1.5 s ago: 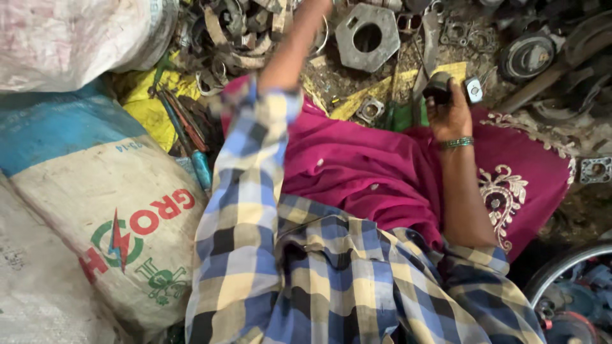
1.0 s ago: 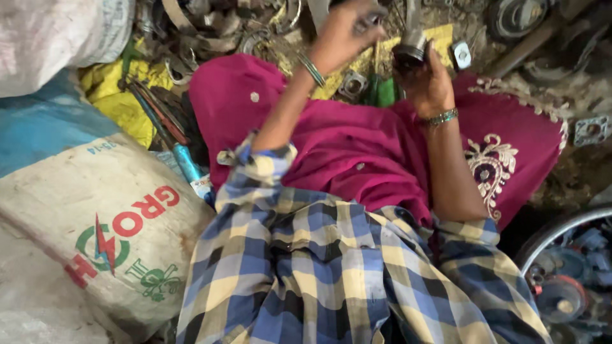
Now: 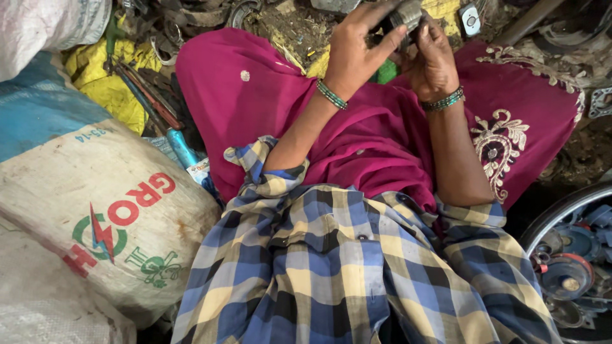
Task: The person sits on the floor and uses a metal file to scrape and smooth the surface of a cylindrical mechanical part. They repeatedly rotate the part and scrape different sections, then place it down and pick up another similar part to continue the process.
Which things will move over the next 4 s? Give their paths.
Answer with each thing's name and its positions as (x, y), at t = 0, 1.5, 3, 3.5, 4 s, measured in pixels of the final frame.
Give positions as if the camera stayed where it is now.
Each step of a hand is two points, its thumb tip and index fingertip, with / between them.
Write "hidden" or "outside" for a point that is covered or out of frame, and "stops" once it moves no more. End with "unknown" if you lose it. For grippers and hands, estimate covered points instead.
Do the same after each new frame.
grey metal piston: (405, 19) (408, 28) (417, 31) hidden hidden
small flat metal file: hidden hidden (332, 30) (322, 34) (326, 8)
left hand: (404, 30)/(393, 1) (390, 43)/(386, 11) (335, 42)/(335, 18) (326, 42)/(326, 22) (333, 18)/outside
right hand: (424, 30)/(413, 14) (407, 56)/(413, 12) (430, 27)/(425, 25) unknown

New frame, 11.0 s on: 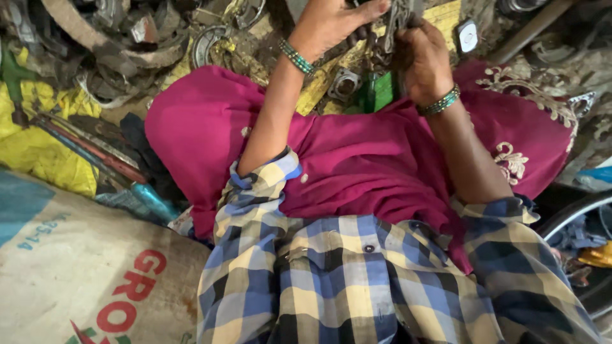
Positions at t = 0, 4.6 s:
grey cast metal bracket: (394, 23) (396, 6)
right hand: (405, 32)/(396, 17) (411, 27)/(409, 25)

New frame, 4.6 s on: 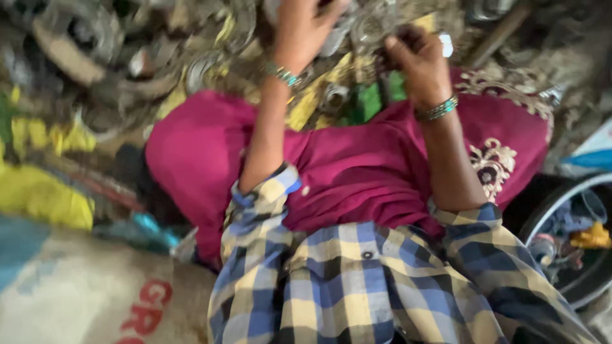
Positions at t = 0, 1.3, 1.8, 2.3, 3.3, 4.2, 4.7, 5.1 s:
dark grooved metal piston: hidden hidden hidden hidden hidden hidden (418, 47) (397, 71)
small flat metal file: hidden hidden hidden hidden hidden hidden (405, 20) (401, 47)

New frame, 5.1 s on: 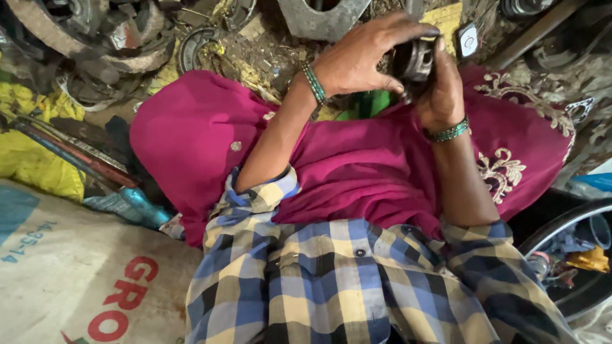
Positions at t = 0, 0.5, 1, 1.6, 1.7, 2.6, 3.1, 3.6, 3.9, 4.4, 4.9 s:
dark grooved metal piston: (415, 60) (416, 50) (409, 51) (406, 49) (404, 48) (404, 54) (414, 55) (410, 50) (408, 48) (406, 49) (402, 52)
small flat metal file: (423, 34) (412, 18) (410, 20) (413, 21) (412, 19) (409, 27) (408, 27) (413, 24) (408, 27) (411, 19) (408, 25)
left hand: (399, 96)/(433, 29) (404, 75)/(416, 22) (406, 63)/(405, 25) (405, 76)/(410, 27) (406, 73)/(406, 28) (407, 70)/(407, 30) (404, 53)/(410, 16) (404, 71)/(414, 24) (404, 60)/(404, 37) (400, 76)/(410, 18) (392, 77)/(405, 22)
right hand: (447, 43)/(420, 36) (451, 42)/(420, 38) (430, 46)/(419, 40) (439, 48)/(412, 38) (429, 49)/(414, 36) (421, 53)/(412, 54) (417, 59)/(410, 50) (434, 43)/(419, 43) (423, 48)/(416, 47) (426, 44)/(415, 34) (426, 40)/(410, 40)

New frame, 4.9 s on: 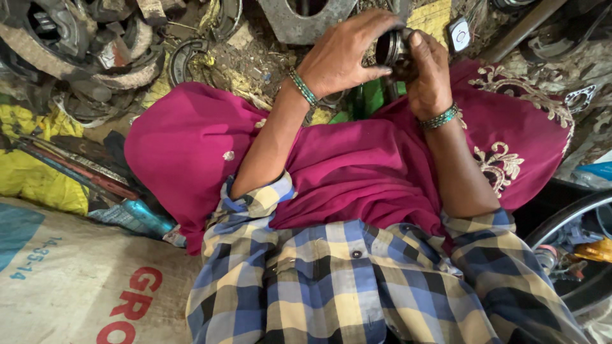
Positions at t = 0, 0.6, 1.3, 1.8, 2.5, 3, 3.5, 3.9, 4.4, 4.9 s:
dark grooved metal piston: (395, 49) (397, 54) (399, 38) (401, 43) (406, 49) (397, 56) (391, 59) (395, 47) (407, 33) (406, 38)
left hand: (387, 75)/(396, 19) (388, 77)/(402, 26) (398, 65)/(401, 12) (398, 71)/(402, 19) (396, 71)/(404, 30) (389, 75)/(401, 32) (383, 77)/(395, 40) (385, 67)/(399, 14) (398, 41)/(403, 19) (393, 36)/(401, 18)
right hand: (418, 36)/(403, 36) (426, 29)/(405, 33) (415, 51)/(412, 17) (417, 43)/(411, 28) (428, 36)/(419, 30) (413, 39)/(410, 38) (406, 42)/(403, 35) (409, 37)/(409, 41) (427, 34)/(424, 24) (422, 35)/(416, 18)

